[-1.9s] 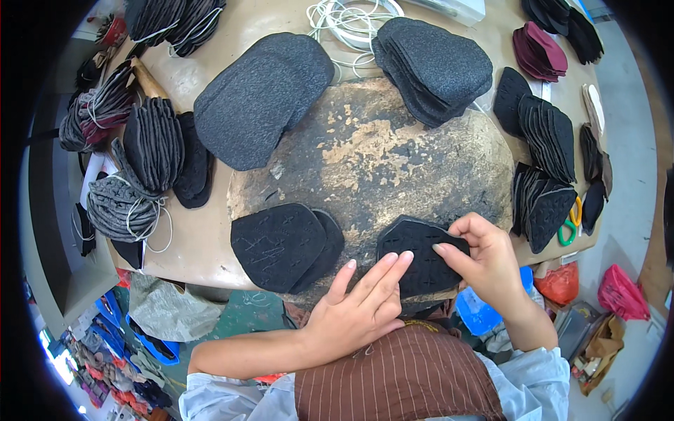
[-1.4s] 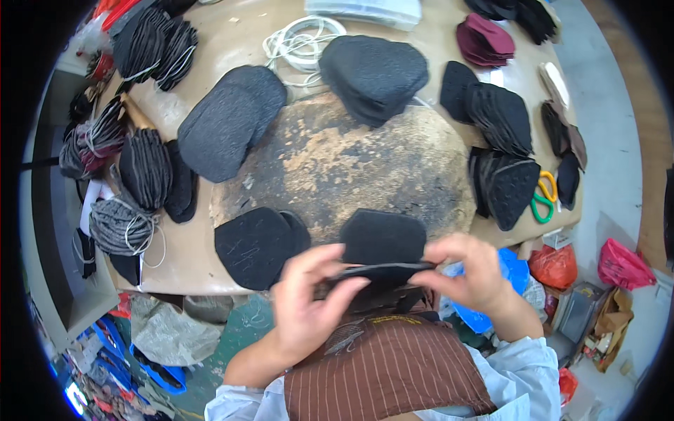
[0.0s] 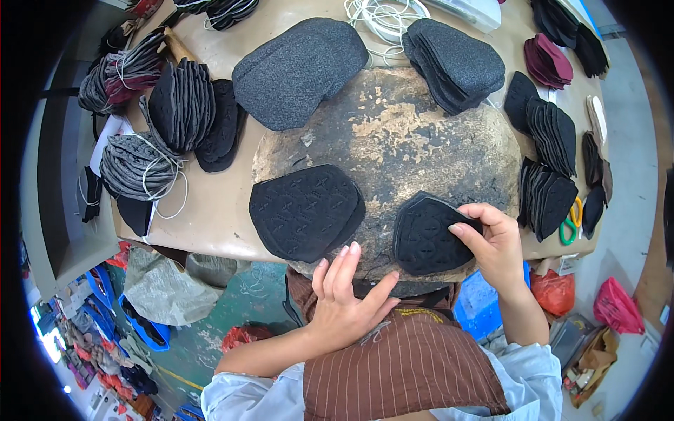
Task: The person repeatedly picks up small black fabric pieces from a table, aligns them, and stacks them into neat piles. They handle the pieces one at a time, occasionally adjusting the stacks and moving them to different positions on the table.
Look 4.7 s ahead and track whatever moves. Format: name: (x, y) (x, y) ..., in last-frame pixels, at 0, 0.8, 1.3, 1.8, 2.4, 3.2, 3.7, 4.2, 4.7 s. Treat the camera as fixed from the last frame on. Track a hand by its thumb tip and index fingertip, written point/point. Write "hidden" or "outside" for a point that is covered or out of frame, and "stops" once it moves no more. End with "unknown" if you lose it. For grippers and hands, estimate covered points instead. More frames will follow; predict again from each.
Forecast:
black embossed fabric piece: (434, 237) (431, 236) (433, 236) (413, 261) (316, 203) (316, 203) (316, 203) (316, 203) hidden
black embossed fabric piece: (556, 206) (556, 206) (556, 206) (556, 206) (558, 227) (433, 238) (430, 238) (438, 234) (305, 200)
left hand: (388, 300)/(395, 275) (398, 304)/(396, 271) (400, 304)/(391, 273) (384, 260)/(368, 203) (386, 301)/(394, 273) (388, 303)/(391, 276) (394, 305)/(401, 268) (429, 276)/(423, 233) (314, 235)/(307, 199)
right hand: (452, 229)/(454, 215) (447, 234)/(452, 217) (452, 243)/(459, 225) (486, 262)/(503, 246) (565, 234)/(575, 219) (448, 227)/(449, 216) (443, 223)/(448, 217) (461, 234)/(475, 229) (556, 207)/(574, 177)

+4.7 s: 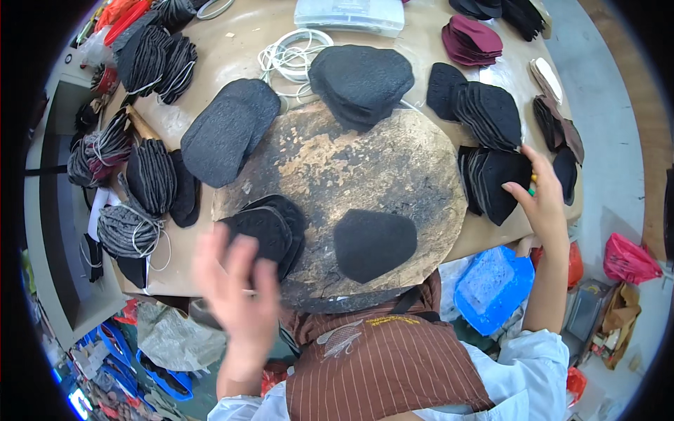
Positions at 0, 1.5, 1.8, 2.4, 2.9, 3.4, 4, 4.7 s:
black embossed fabric piece: (504, 184) (381, 246) (384, 249) (246, 244) stops
black embossed fabric piece: hidden (503, 184) (503, 184) (503, 184) (503, 184) (505, 184) (510, 217) (383, 254)
stack of grey foam pieces: (362, 78) (362, 78) (362, 78) (362, 78) (372, 71) (366, 161) stops
grey foam piece: hidden hidden hidden hidden hidden (367, 182) (380, 249) hidden
left hand: (270, 266)/(252, 237) (367, 310)/(357, 279) (375, 310)/(359, 285) (231, 230)/(202, 191) (360, 86)/(365, 75) (349, 235)/(361, 217) (364, 320)/(367, 290) (357, 314)/(358, 293)
right hand: (514, 184)/(525, 148) (385, 240)/(391, 224) (402, 236)/(413, 227) (464, 229)/(470, 214) (519, 224)/(518, 220) (511, 189)/(520, 158) (530, 215)/(542, 208) (394, 242)/(395, 228)

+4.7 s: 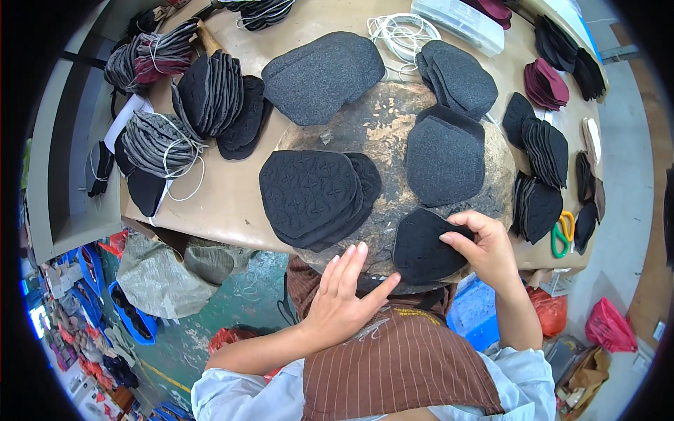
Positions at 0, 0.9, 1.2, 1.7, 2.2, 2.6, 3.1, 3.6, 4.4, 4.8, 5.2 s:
black embossed fabric piece: (430, 246) (433, 246) (370, 249) (316, 198) (316, 198) (316, 198) (316, 198) (316, 198) hidden hidden hidden
black embossed fabric piece: (544, 210) (544, 210) (544, 210) (541, 211) (470, 253) (436, 244) (436, 244) (438, 242) (326, 194) stops
black embossed fabric piece: hidden hidden hidden hidden (544, 210) (544, 210) (544, 210) (544, 210) (544, 214) (479, 253) (441, 238)
grey foam piece: hidden hidden hidden (441, 162) (418, 236) hidden hidden hidden hidden hidden hidden
grey foam piece: hidden hidden hidden hidden hidden hidden hidden hidden (442, 162) (426, 229) (431, 235)
left hand: (379, 301)/(393, 278) (428, 286)/(431, 234) (346, 234)/(328, 181) (421, 204)/(426, 187) (406, 302)/(413, 275) (392, 309)/(403, 278) (396, 305)/(406, 275) (422, 291)/(442, 248) (422, 203)/(429, 188) (413, 293)/(419, 269) (394, 301)/(405, 272)
right hand: (443, 237)/(445, 225) (455, 242)/(468, 244) (512, 241)/(524, 229) (553, 216)/(565, 197) (493, 248)/(494, 237) (455, 242)/(454, 232) (450, 246)/(456, 235) (455, 247)/(470, 241) (555, 221)/(566, 200) (498, 246)/(495, 236) (456, 231)/(456, 226)

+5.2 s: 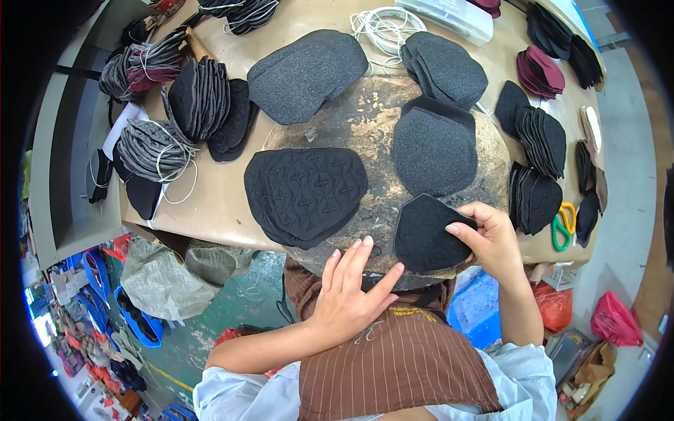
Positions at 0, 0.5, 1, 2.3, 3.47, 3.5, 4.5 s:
black embossed fabric piece: (433, 234) (432, 232) (442, 254) (309, 166) stops
black embossed fabric piece: (541, 203) (541, 203) (541, 203) (429, 239) (424, 236) (424, 237) (414, 243)
grey foam piece: (424, 231) (431, 240) (438, 250) hidden hidden hidden hidden
left hand: (389, 298)/(399, 269) (402, 296)/(412, 263) (421, 266)/(421, 211) (388, 294)/(390, 269) (422, 296)/(433, 246) (426, 293)/(436, 242) (398, 241)/(372, 192)
right hand: (450, 226)/(450, 220) (448, 228)/(450, 222) (457, 255)/(473, 246) (450, 236)/(450, 223) (449, 239)/(461, 239) (450, 237)/(463, 237) (467, 245)/(471, 244)

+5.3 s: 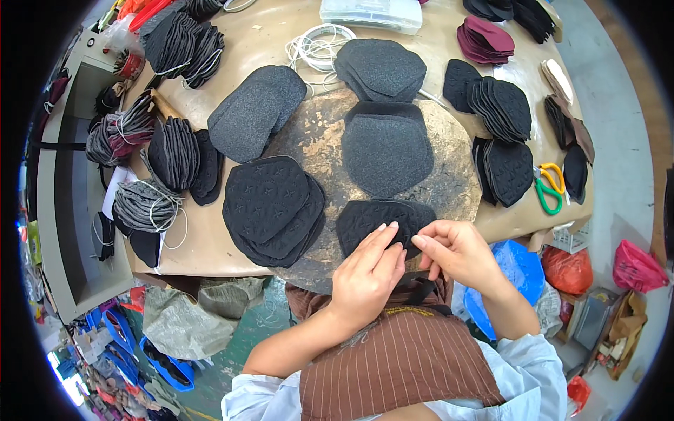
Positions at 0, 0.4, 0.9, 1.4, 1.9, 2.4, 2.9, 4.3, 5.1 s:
black embossed fabric piece: (383, 228) (381, 230) (383, 231) (380, 231) (310, 242) (263, 209) (263, 209) (263, 209) hidden
black embossed fabric piece: (510, 172) (510, 172) (510, 172) (510, 172) (510, 172) (510, 179) (401, 233) (305, 235) (282, 217)
grey foam piece: hidden hidden hidden hidden (398, 230) (398, 230) hidden (310, 225) hidden
left hand: (398, 254)/(398, 245) (411, 280)/(398, 229) (423, 286)/(409, 229) (373, 289)/(356, 247) (291, 247)/(241, 209) (387, 301)/(383, 262) (378, 297)/(377, 267) (294, 243)/(256, 201) (386, 224)/(388, 216)
right hand: (417, 241)/(418, 249) (416, 237)/(423, 250) (427, 233)/(435, 242) (409, 238)/(418, 208) (477, 211)/(483, 193) (533, 191)/(539, 170) (430, 224)/(428, 222) (485, 208)/(490, 198) (534, 182)/(538, 161)

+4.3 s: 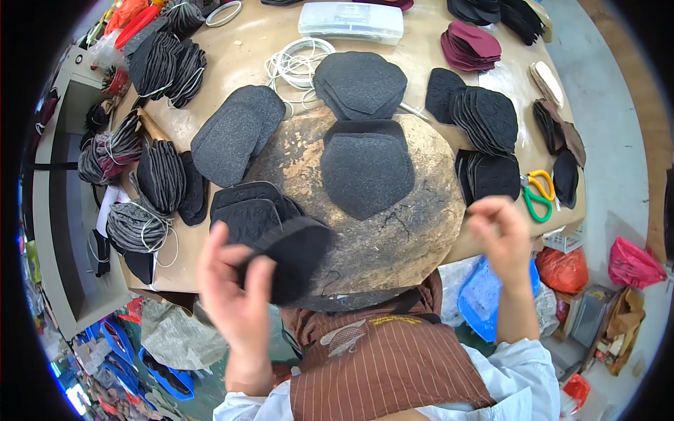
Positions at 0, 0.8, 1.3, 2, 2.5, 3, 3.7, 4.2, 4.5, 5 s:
black embossed fabric piece: (286, 258) (264, 240) (264, 240) (264, 240) (264, 240) hidden hidden hidden hidden hidden
black embossed fabric piece: (497, 179) (499, 186) (387, 243) (387, 245) (387, 245) (260, 240) (253, 231) stops
black embossed fabric piece: hidden hidden (494, 182) (494, 182) (494, 182) (494, 182) (499, 194) (395, 241) (394, 240) (387, 242)
grey foam piece: hidden hidden hidden hidden hidden hidden (386, 210) (387, 217) (387, 221) (388, 227)
left hand: (276, 265)/(237, 227) (368, 242)/(370, 234) (373, 310)/(366, 283) (371, 309)/(366, 281) (399, 306)/(390, 251) (245, 247)/(200, 220) (375, 257)/(374, 242) (377, 310)/(371, 279) (377, 311)/(369, 281) (393, 314)/(380, 263)
right hand: (469, 223)/(474, 212) (521, 192)/(525, 170) (405, 235)/(405, 232) (401, 232)/(400, 229) (408, 230)/(420, 229) (475, 214)/(482, 199) (518, 203)/(519, 190) (418, 228)/(414, 227) (414, 229)/(413, 225) (415, 243)/(412, 231)

